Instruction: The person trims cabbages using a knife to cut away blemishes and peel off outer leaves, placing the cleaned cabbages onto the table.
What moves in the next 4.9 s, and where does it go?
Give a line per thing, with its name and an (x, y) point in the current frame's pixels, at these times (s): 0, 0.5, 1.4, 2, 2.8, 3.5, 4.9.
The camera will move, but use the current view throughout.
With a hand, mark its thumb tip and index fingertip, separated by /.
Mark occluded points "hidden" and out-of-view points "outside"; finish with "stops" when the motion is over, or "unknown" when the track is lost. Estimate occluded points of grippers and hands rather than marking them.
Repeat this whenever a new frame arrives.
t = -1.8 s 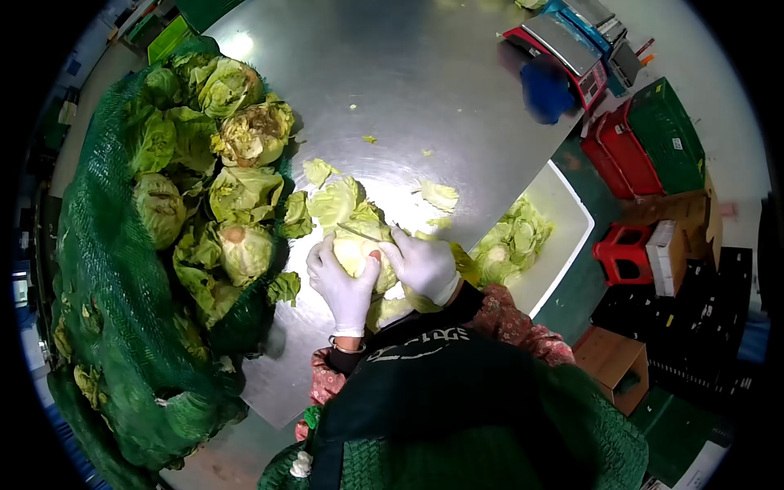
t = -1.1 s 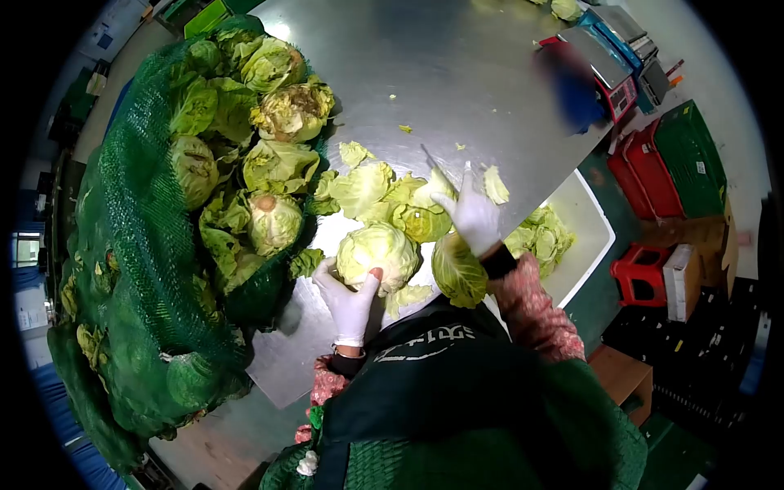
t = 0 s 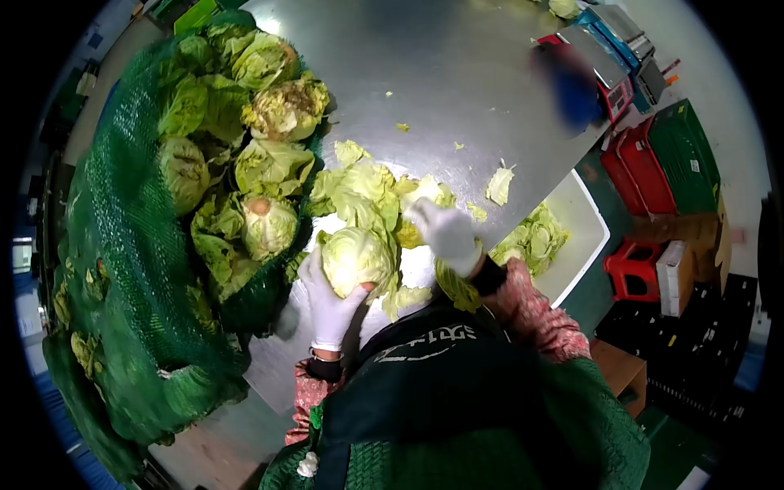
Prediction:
curved knife with wooden handle: (380, 223) (364, 256) (444, 204) (421, 206) (383, 212) (345, 261) hidden
pale green cabbage: (358, 262) (366, 254) (358, 286) (373, 283) (366, 287) (345, 291) (359, 283)
left hand: (373, 282)/(321, 249) (390, 274)/(336, 241) (363, 326)/(324, 274) (395, 305)/(340, 267) (377, 317)/(333, 272) (369, 315)/(327, 281) (317, 275)/(335, 258)
right hand: (405, 217)/(412, 208) (379, 267)/(394, 231) (418, 213)/(434, 200) (399, 262)/(393, 241) (382, 240)/(392, 218) (345, 279)/(347, 243) (390, 233)/(393, 222)

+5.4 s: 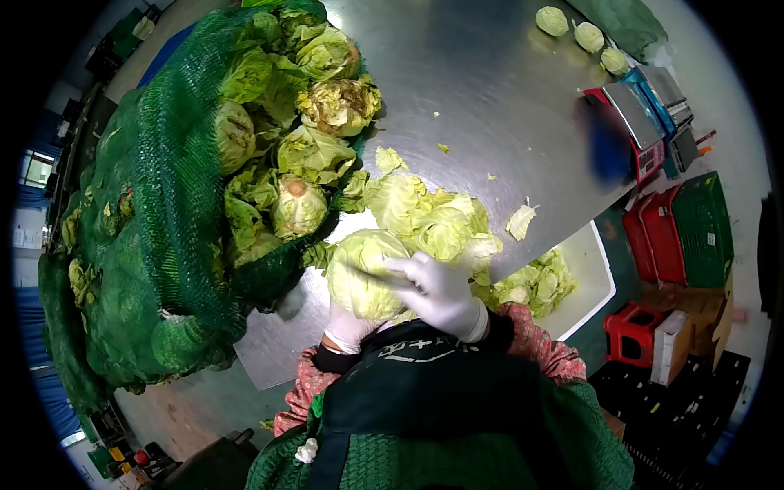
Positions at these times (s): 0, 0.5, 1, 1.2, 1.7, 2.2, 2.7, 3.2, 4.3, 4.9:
curved knife with wooden handle: (382, 279) (413, 288) (487, 250) (482, 253) (470, 262) (394, 292) (484, 229) (384, 280) (449, 281) (456, 255)
pale green cabbage: (369, 274) (376, 277) (386, 289) (372, 274) (382, 288) (371, 286) (356, 285) (358, 282) (379, 294) (377, 298)
left hand: (364, 279)/(384, 254) (390, 289)/(405, 263) (383, 288)/(411, 274) (360, 271)/(404, 267) (375, 278)/(413, 275) (391, 318)/(408, 298) (363, 283)/(397, 276) (369, 293)/(390, 283) (337, 264)/(387, 253) (344, 252)/(409, 253)
right hand: (389, 295)/(386, 259) (423, 296)/(413, 248) (469, 243)/(466, 225) (467, 257)/(473, 225) (442, 267)/(444, 263) (398, 314)/(399, 252) (465, 246)/(476, 221) (397, 286)/(402, 272) (439, 322)/(435, 263) (453, 279)/(455, 260)

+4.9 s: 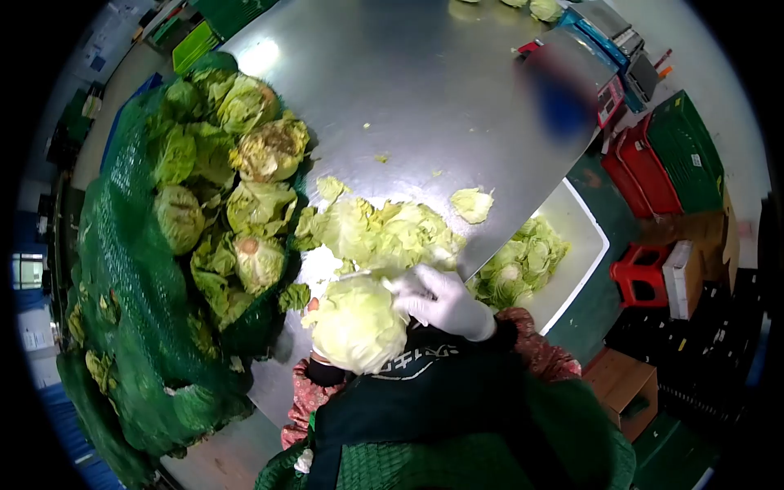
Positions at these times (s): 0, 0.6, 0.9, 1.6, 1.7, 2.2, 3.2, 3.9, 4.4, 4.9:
curved knife with wooden handle: (394, 281) (527, 212) (499, 156) (371, 195) (355, 168) (311, 126) (337, 321) outside (362, 384) (359, 280)
pale green cabbage: (358, 322) (418, 104) outside stops
rotten brown cabbage: (271, 148) (271, 148) (271, 148) (271, 148) (271, 148) (275, 149) (314, 379) hidden hidden hidden
green mesh sack: (141, 245) (141, 245) (141, 245) (141, 245) (141, 245) (141, 245) (141, 245) (141, 245) (141, 245) (137, 263)
pile of loose cabbage leaves: (387, 235) (387, 235) (387, 235) (414, 256) (408, 251) stops
left hand: (301, 298)/(362, 282) (417, 53)/(442, 64) (365, 111)/(353, 93) (373, 256)/(358, 226) (257, 195)/(260, 188) (231, 149)/(231, 152) (310, 377)/(309, 351) outside (324, 423)/(335, 415) (161, 312)/(140, 298)
right hand: (397, 306)/(395, 286) (514, 211)/(505, 214) (498, 167)/(494, 151) (380, 198)/(355, 190) (360, 172)/(344, 160) (300, 115)/(295, 128) (356, 356)/(340, 333) unknown

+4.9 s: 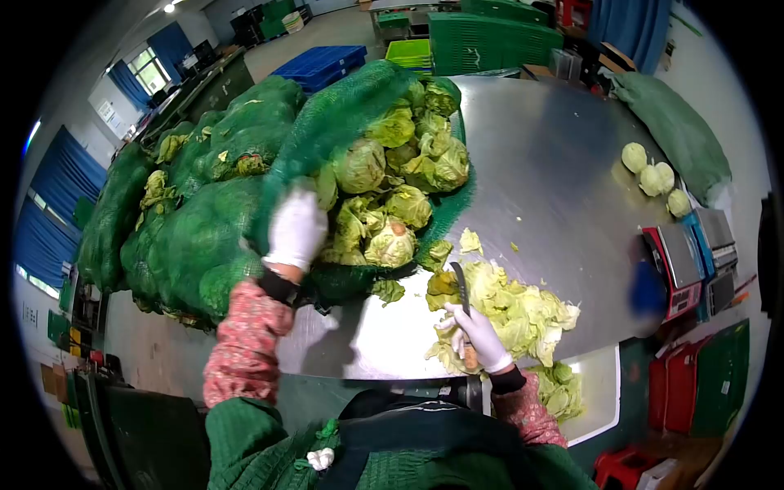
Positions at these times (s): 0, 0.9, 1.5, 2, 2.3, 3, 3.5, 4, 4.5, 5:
curved knife with wooden handle: (464, 306) (359, 106) (380, 115) (506, 330) (530, 315) (522, 355) (495, 317) (486, 330) (469, 314) (494, 308)
leafy green cabbage: (391, 125) (372, 125) (358, 125) (479, 314) (470, 322) (459, 334) (461, 327) (441, 327) (430, 332) (472, 314)
green mesh sack: (328, 159) (294, 146) (317, 143) stops
left hand: (319, 203)/(315, 179) (296, 165)/(305, 154) (317, 102)/(331, 97) (475, 301)/(470, 280) (475, 330)/(470, 309) (465, 349)/(466, 309) (472, 338)/(469, 299) (438, 340)/(424, 292) (415, 341)/(411, 311) (468, 313)/(460, 275)
right hand: (457, 309)/(445, 306) (342, 110)/(343, 100) (369, 95)/(363, 109) (483, 331)/(505, 313) (514, 324)/(521, 318) (491, 353)/(494, 350) (494, 336)/(495, 334) (491, 349)/(493, 340) (452, 325)/(461, 321) (488, 319)/(506, 299)

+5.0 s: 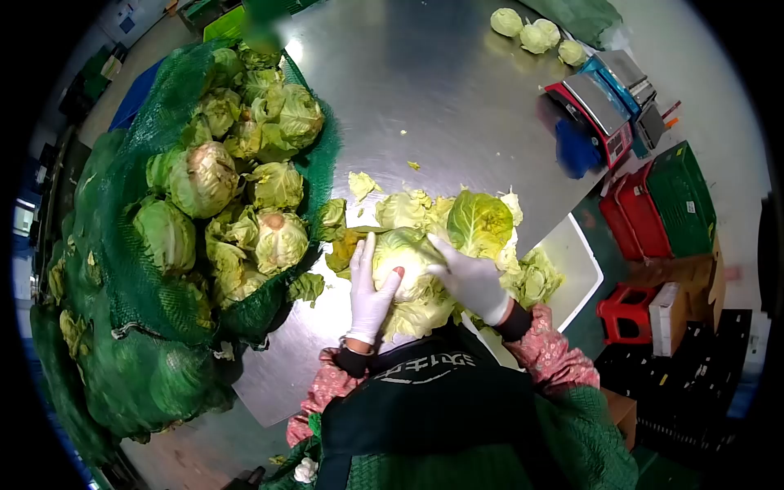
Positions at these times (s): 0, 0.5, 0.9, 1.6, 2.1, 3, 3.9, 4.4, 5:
curved knife with wooden handle: (428, 255) (434, 217) (416, 271) (427, 226) (432, 276) (408, 238) (425, 243) (417, 233) (413, 272)
leafy green cabbage: (405, 262) (409, 265) (396, 266) (411, 274) (397, 279) (406, 295) (386, 287) (369, 295) (402, 272)
left hand: (401, 273)/(369, 235) (412, 276)/(378, 239) (400, 279)/(361, 258) (414, 292)/(384, 247) (395, 290)/(357, 265) (404, 320)/(377, 280) (396, 311)/(355, 270) (381, 324)/(339, 283) (413, 295)/(376, 255)
right hand: (427, 271)/(436, 238) (440, 223)/(451, 218) (425, 280)/(437, 252) (418, 247)/(423, 225) (420, 299)/(433, 260) (399, 244)/(417, 239) (425, 271)/(432, 257) (406, 256)/(416, 239) (418, 284)/(432, 253)

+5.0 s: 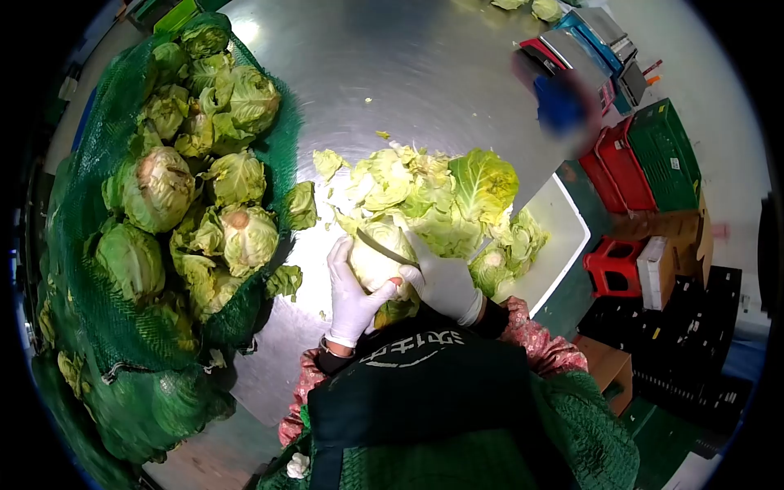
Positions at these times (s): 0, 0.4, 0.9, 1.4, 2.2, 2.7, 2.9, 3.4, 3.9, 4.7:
curved knife with wooden handle: (394, 256) (397, 244) (436, 214) (435, 254) (381, 263) (422, 213) (420, 275) (467, 185) (463, 196) (412, 271)
leafy green cabbage: (382, 257) (388, 256) (367, 269) (363, 264) (337, 280) (331, 312) (343, 294) (346, 304) (359, 313) (397, 285)
left hand: (397, 280)/(351, 241) (405, 277)/(361, 241) (379, 294)/(331, 266) (363, 277)/(325, 247) (330, 279)/(305, 271) (269, 324)/(314, 279) (284, 301)/(330, 268) (297, 294)/(333, 269) (321, 322)/(334, 273) (412, 303)/(363, 252)
right hand: (401, 269)/(413, 232) (408, 250)/(415, 230) (427, 223)/(433, 209) (420, 254)/(423, 246) (380, 294)/(378, 270) (428, 240)/(431, 218) (402, 287)/(406, 245) (449, 207)/(456, 189) (444, 200)/(451, 187) (417, 268)/(416, 252)

